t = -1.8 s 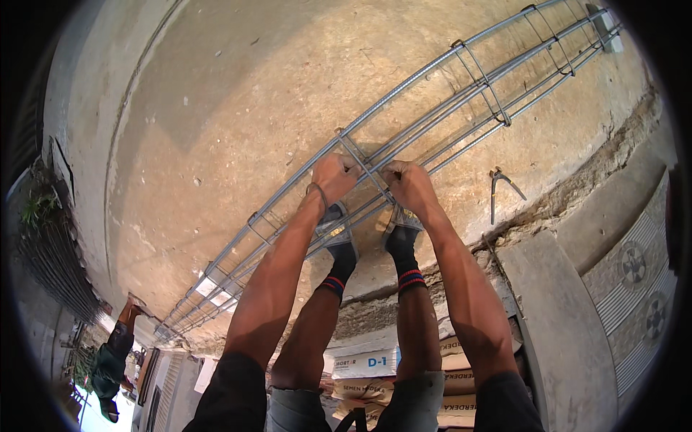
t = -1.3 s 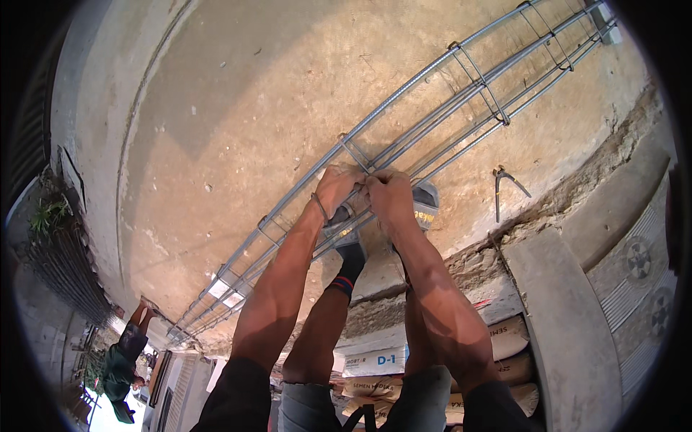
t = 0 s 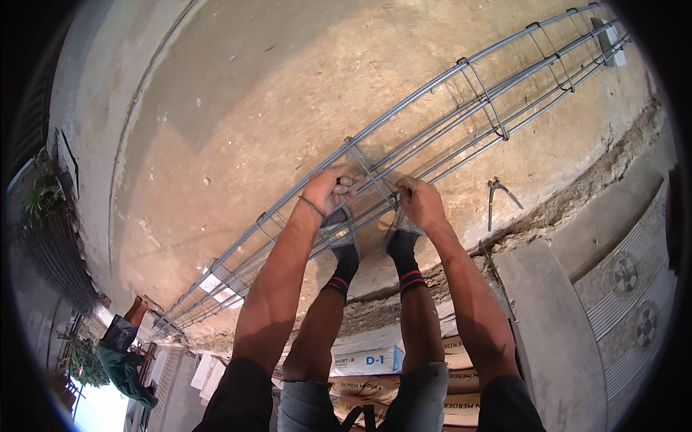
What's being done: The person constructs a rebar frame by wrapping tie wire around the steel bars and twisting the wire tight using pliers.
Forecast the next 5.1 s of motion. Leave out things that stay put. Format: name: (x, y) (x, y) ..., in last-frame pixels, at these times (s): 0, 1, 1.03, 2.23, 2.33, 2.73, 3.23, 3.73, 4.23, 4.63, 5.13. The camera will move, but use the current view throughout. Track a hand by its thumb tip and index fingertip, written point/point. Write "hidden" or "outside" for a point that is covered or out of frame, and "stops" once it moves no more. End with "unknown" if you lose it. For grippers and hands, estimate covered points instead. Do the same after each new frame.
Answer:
thin tie wire: (376, 186) (377, 186) (375, 187) (427, 166) (425, 169) (375, 187) (369, 194) (373, 185) (372, 188) (369, 187) (380, 200)
left hand: (346, 170)/(357, 175) (370, 186)/(359, 190) (369, 192)/(359, 196) (406, 146)/(405, 148) (405, 150)/(404, 149) (367, 188)/(359, 195) (364, 203)/(362, 205) (370, 181)/(374, 179) (351, 166)/(347, 164) (362, 188)/(355, 178) (369, 187)/(370, 193)
right hand: (403, 192)/(400, 186) (393, 190)/(385, 183) (392, 189)/(384, 183) (428, 165)/(428, 161) (420, 171)/(417, 163) (389, 191)/(378, 182) (374, 193)/(382, 191) (383, 193)/(385, 187) (380, 190)/(382, 190) (381, 183)/(380, 186) (383, 191)/(377, 200)

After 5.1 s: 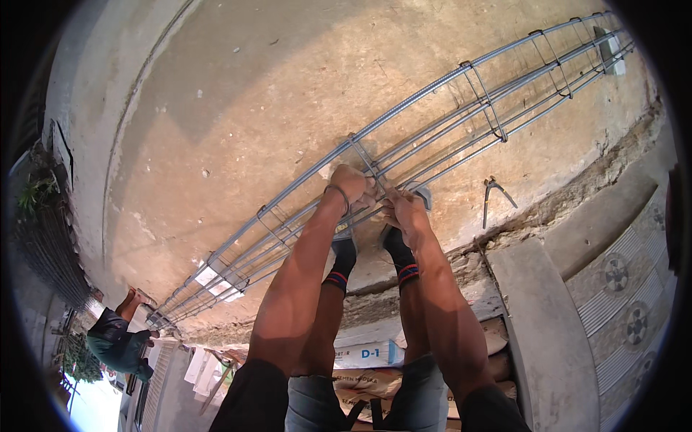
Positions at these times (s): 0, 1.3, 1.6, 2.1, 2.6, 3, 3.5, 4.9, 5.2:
steel pincer pliers: (493, 190) (493, 190) (491, 194) (492, 191) (422, 227) (385, 202) (376, 199) (386, 220) (388, 201)
thin tie wire: (381, 195) (383, 199) (375, 238) (363, 194) (361, 203) (369, 205) (372, 235) (386, 227) (391, 223)
left hand: (370, 183)/(371, 188) (391, 195)/(385, 184) (366, 192)/(359, 181) (373, 199)/(369, 193) (364, 186)/(365, 189) (371, 190)/(363, 195) (377, 181)/(377, 190) (394, 188)/(401, 200) (404, 194)/(403, 209)
right hand: (384, 186)/(378, 195) (473, 206)/(488, 199) (484, 206)/(496, 190) (483, 202)/(491, 194) (418, 241)/(406, 229) (390, 220)/(384, 217) (372, 216)/(385, 205) (383, 242)/(389, 239) (389, 242)/(413, 227)

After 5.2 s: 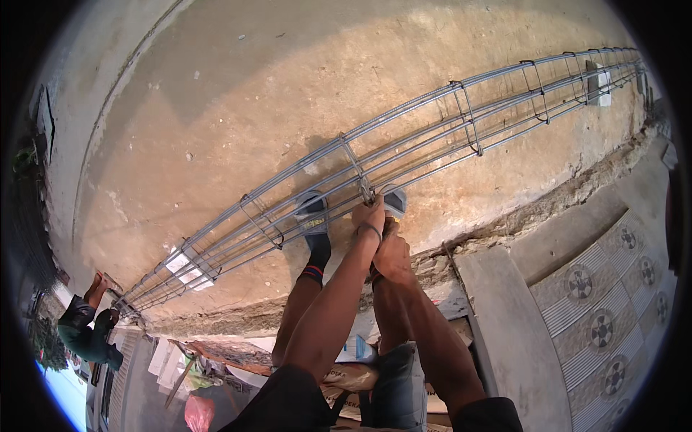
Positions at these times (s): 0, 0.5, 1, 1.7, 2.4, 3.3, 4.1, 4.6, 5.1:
steel pincer pliers: (370, 200) (365, 219) (364, 211) (366, 216) (362, 226) (360, 220) (362, 217) (358, 213) (364, 218)
thin tie wire: (368, 221) (365, 230) (363, 230) (369, 232) (375, 243) (362, 248) (361, 256) (366, 231) (361, 245)
left hand: (383, 194)/(380, 208) (377, 195)/(373, 206) (379, 195)/(377, 204) (376, 190)/(373, 199) (378, 192)/(377, 201) (371, 196)/(364, 200) (373, 195)/(369, 203) (378, 204)/(362, 213) (372, 196)/(371, 206)
right hand: (367, 238)/(389, 226) (355, 243)/(355, 243) (356, 238)/(372, 234) (357, 246)/(370, 242) (378, 224)/(362, 231) (374, 227)/(350, 228) (371, 224)/(356, 231) (343, 232)/(355, 228) (356, 231)/(347, 232)

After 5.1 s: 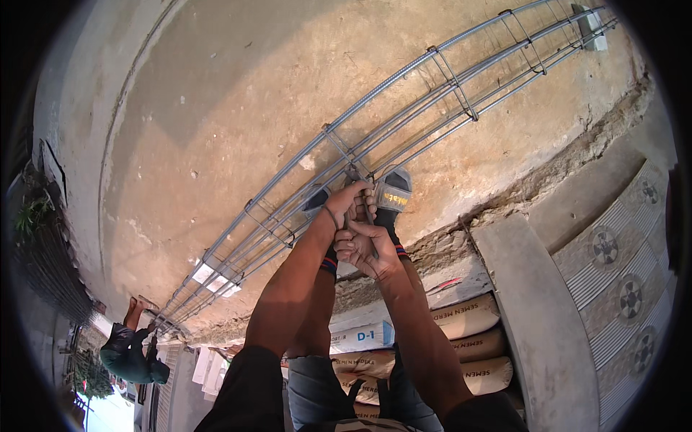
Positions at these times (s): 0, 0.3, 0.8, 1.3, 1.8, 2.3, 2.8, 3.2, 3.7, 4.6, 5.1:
steel pincer pliers: (360, 205) (359, 200) (362, 208) (360, 210) (365, 194) (387, 209) hidden hidden (251, 89) (243, 47) (243, 47)
thin tie wire: (365, 232) (371, 230) (363, 252) (366, 227) (373, 210) (423, 296) (520, 317) (472, 401) outside (251, 129) (216, 129)
left hand: (368, 181)/(370, 191) (367, 178)/(371, 188) (368, 183)/(369, 191) (371, 178)/(369, 187) (371, 167)/(374, 175) (369, 191)/(377, 186) unknown
right hand: (352, 219)/(343, 222) (352, 226)/(383, 212) (351, 229)/(342, 228) (355, 228)/(370, 226) (370, 223)/(381, 199) (422, 301)/(418, 292) (528, 310)/(525, 300) (481, 412)/(485, 399) outside (204, 132)/(217, 128) (173, 150)/(179, 149)

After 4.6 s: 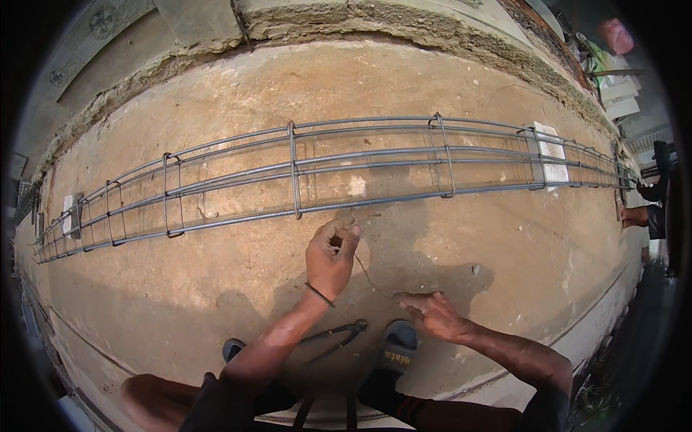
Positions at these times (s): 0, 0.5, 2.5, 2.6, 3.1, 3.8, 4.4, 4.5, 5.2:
thin tie wire: (368, 275) (396, 308) (291, 222) (282, 211) (292, 210) (305, 218) (302, 233) (299, 233) (292, 238)
left hand: (359, 230)/(360, 226) (356, 301)/(358, 296) (279, 224)/(280, 218) (281, 204)/(287, 199) (287, 207)/(293, 206) (289, 206)/(288, 203) (299, 224)/(296, 219) (297, 224)/(297, 222) (294, 232)/(300, 223)
right hand: (415, 311)/(402, 302) (450, 331)/(447, 324) (298, 217)/(305, 214) (296, 216)/(304, 214) (295, 216)/(304, 215) (305, 234)/(309, 219) (304, 241)/(303, 233) (299, 245)/(298, 234) (302, 222)/(296, 222)

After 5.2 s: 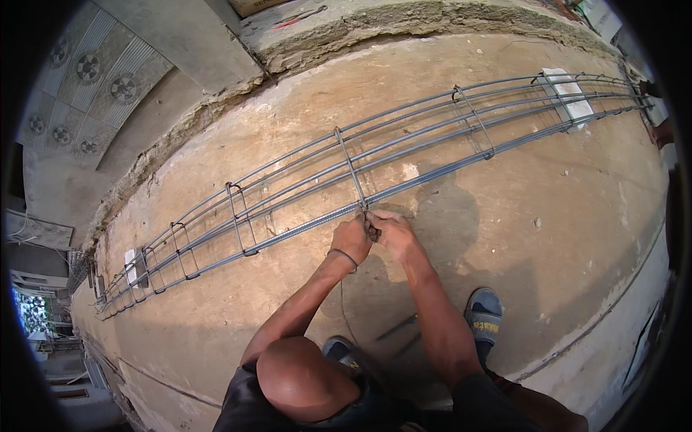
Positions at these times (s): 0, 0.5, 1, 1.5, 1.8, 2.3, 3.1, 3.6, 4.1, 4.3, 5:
steel pincer pliers: (402, 334) (402, 334) (402, 334) (402, 334) (412, 317) (380, 265) (347, 264) (366, 253) (374, 240) (377, 240) (367, 265)
thin tie wire: (362, 231) (380, 229) (382, 237) (374, 251) (377, 262) (375, 255) (369, 234) (368, 235) (387, 236) (393, 246) (381, 244)
left hand: (364, 225)/(367, 216) (383, 234)/(378, 220) (353, 217)/(358, 216) (372, 210)/(376, 220) (364, 212)/(380, 209) (370, 218)/(372, 211) (359, 219)/(363, 218) (362, 217)/(377, 222) (383, 217)/(390, 223) (387, 211)/(387, 223) (385, 216)/(381, 229)
right hand: (368, 215)/(362, 216) (361, 221)/(367, 218) (365, 216)/(369, 220) (409, 299)/(416, 307) (404, 319)/(429, 320) (424, 282)/(417, 269) (390, 263)/(371, 254) (391, 252)/(366, 249) (385, 260)/(383, 249) (372, 273)/(387, 251) (372, 290)/(375, 275)

